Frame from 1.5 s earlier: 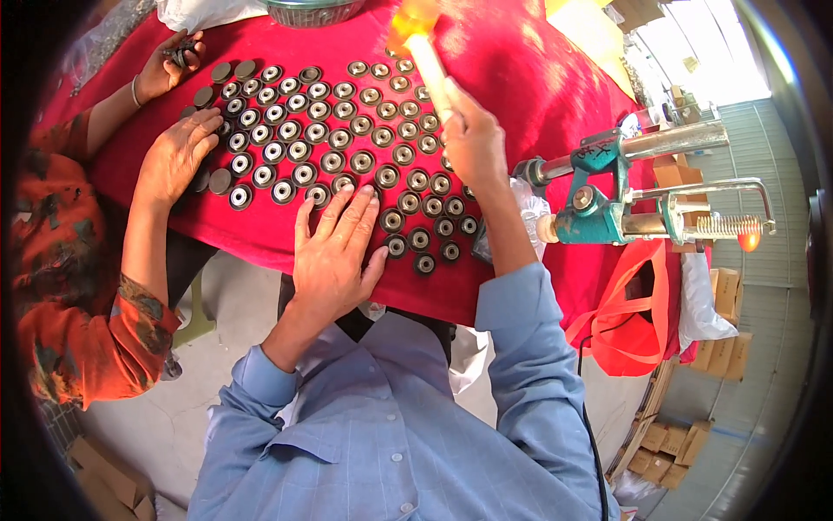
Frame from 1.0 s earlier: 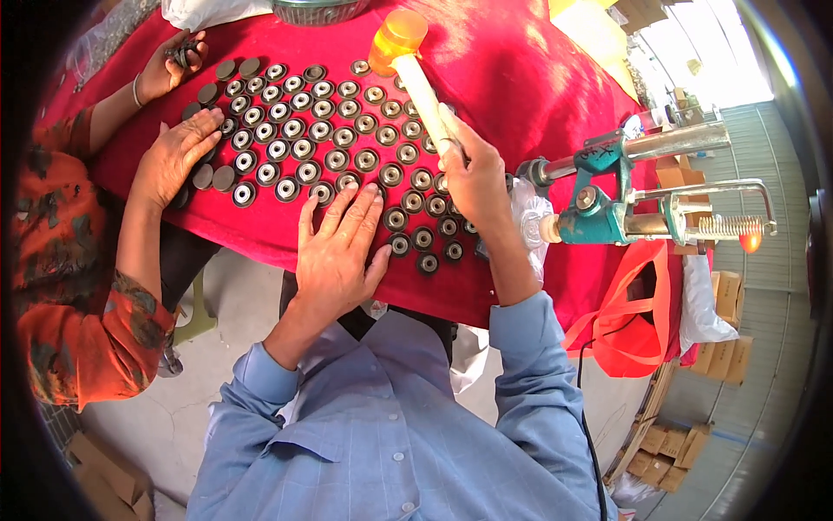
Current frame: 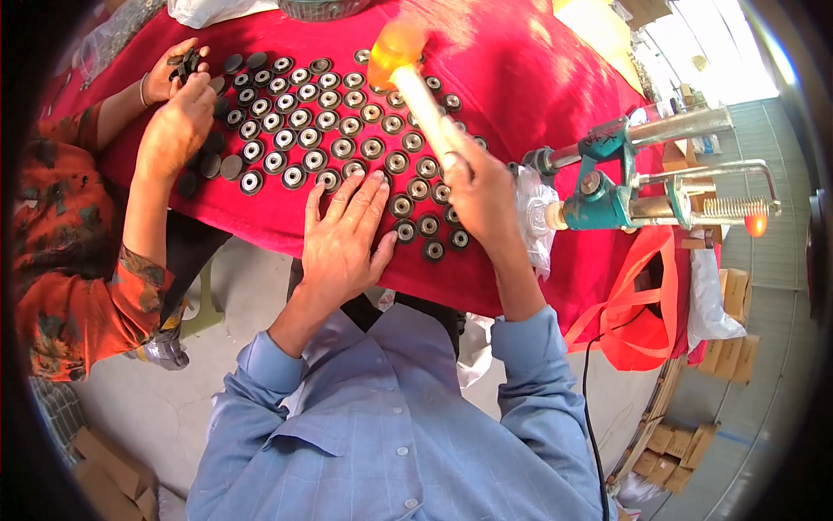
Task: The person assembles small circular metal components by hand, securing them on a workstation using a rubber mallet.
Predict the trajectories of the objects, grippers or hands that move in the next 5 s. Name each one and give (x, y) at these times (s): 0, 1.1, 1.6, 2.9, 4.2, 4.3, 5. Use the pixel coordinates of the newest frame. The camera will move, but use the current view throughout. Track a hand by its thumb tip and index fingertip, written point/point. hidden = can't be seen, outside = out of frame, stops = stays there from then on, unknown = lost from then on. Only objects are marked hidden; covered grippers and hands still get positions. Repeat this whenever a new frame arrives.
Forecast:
orange rubber mallet with wooden handle: (413, 87) (453, 116) (440, 101) (554, 185) (534, 222) (530, 222) (502, 246)
batch of round black and silver metal components: (362, 133) (362, 133) (362, 133) (362, 133) (365, 131) (357, 129) (342, 130)
right hand: (455, 153)/(454, 119) (483, 203)/(484, 165) (480, 184)/(476, 145) (550, 283)/(562, 245) (540, 304)/(548, 273) (537, 304)/(545, 274) (510, 315)/(520, 285)

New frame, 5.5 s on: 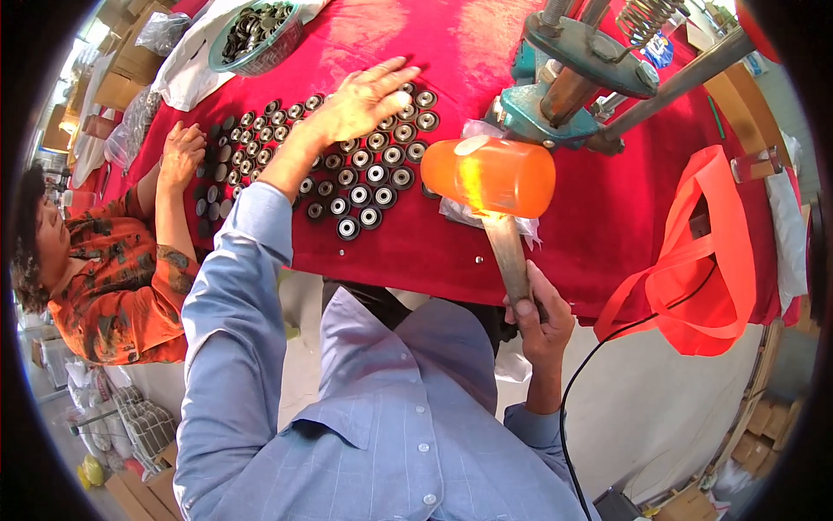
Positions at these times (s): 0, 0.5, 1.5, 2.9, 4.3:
orange rubber mallet with wooden handle: (498, 219) (512, 215) (520, 214) (510, 198) (416, 168)
left hand: (402, 100)/(412, 71) (391, 101)/(388, 67) (433, 165)/(446, 133) (367, 223)/(365, 179) (351, 253)/(345, 238)
right hand: (516, 300)/(523, 262) (522, 297)/(529, 261) (526, 297)/(535, 259) (522, 291)/(534, 252) (469, 266)/(469, 215)

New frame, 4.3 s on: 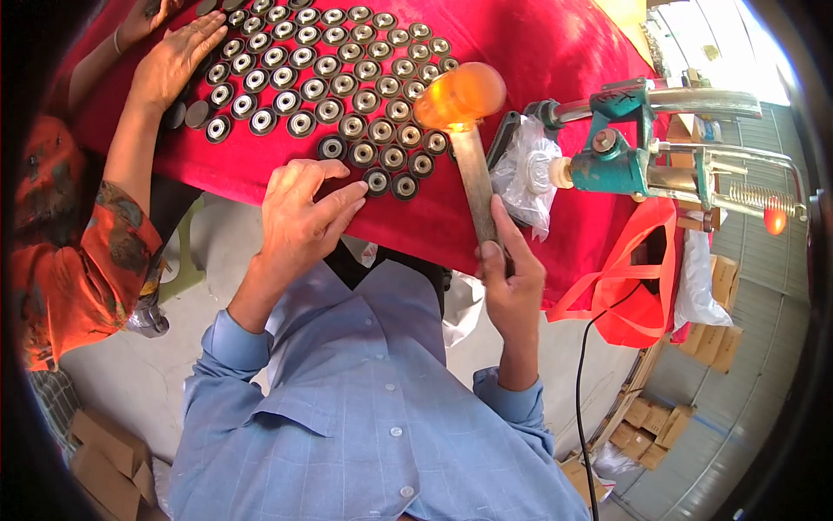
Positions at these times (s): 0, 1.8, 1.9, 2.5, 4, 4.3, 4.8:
orange rubber mallet with wooden handle: (467, 139) (432, 131) (420, 133) (415, 171) (494, 207) (464, 216) (500, 173)
left hand: (355, 206)/(360, 189) (352, 201)/(363, 185) (352, 201)/(362, 186) (348, 199)/(351, 186) (339, 203)/(343, 198) stops
right hand: (497, 248)/(511, 203) (465, 259)/(472, 210) (461, 256)/(466, 208) (465, 276)/(465, 229) (500, 319)/(513, 278) (493, 315)/(501, 275) (509, 283)/(523, 242)

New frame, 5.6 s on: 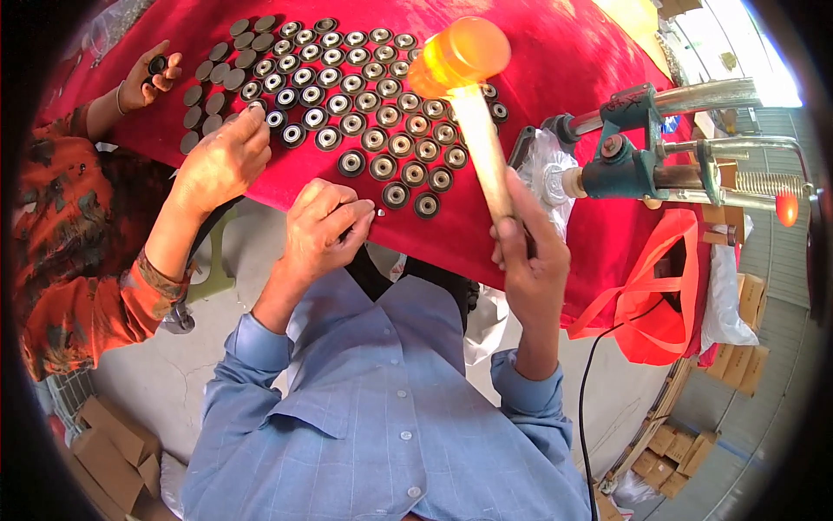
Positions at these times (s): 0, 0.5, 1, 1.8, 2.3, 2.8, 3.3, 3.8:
orange rubber mallet with wooden handle: (471, 107) (471, 124) (507, 80) (514, 61) (486, 42) (473, 53) (505, 23) outside
right hand: (502, 224)/(507, 177) (505, 223)/(511, 178) (528, 195)/(535, 150) (524, 158)/(532, 120) (508, 152)/(513, 113) (497, 129)/(502, 91) (520, 95)/(529, 62) (510, 38)/(524, 13)

